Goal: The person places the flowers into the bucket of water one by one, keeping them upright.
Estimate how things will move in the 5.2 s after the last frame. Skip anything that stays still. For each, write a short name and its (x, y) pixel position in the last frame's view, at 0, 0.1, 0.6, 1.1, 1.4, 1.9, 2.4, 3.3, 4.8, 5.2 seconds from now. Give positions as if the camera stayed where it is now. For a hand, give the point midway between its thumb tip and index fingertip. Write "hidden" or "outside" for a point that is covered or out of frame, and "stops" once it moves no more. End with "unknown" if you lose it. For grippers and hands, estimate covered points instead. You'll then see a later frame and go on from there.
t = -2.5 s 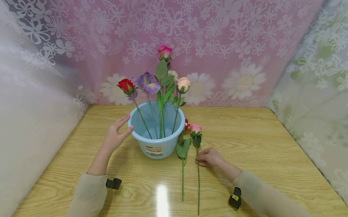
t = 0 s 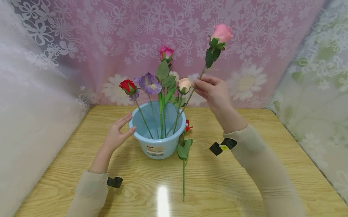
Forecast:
light pink rose with long stem: (200, 78) (198, 78) (184, 96) (176, 110) (174, 112) (173, 113) (169, 111) stops
right hand: (200, 80) (198, 81) (185, 97) (178, 111) (176, 114) (176, 114) (186, 114) (195, 134) (188, 167) (186, 168)

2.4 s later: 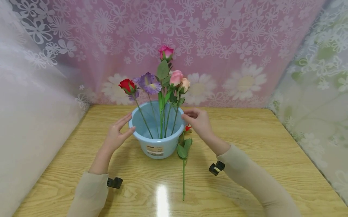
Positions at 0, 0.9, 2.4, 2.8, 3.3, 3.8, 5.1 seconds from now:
large open red rose with leafy stem: (184, 153) (184, 153) (184, 153) (184, 153) (184, 153) (187, 152) (205, 101)
right hand: (186, 114) (195, 134) (188, 167) (186, 168) (186, 169) (190, 166) (202, 122)

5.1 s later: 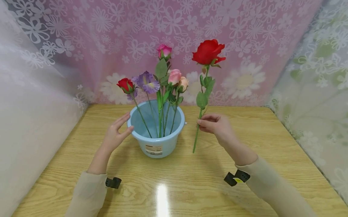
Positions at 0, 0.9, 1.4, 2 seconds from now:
large open red rose with leafy stem: (203, 100) (167, 87) (161, 100) (157, 104)
right hand: (201, 121) (168, 107) (164, 119) (164, 121)

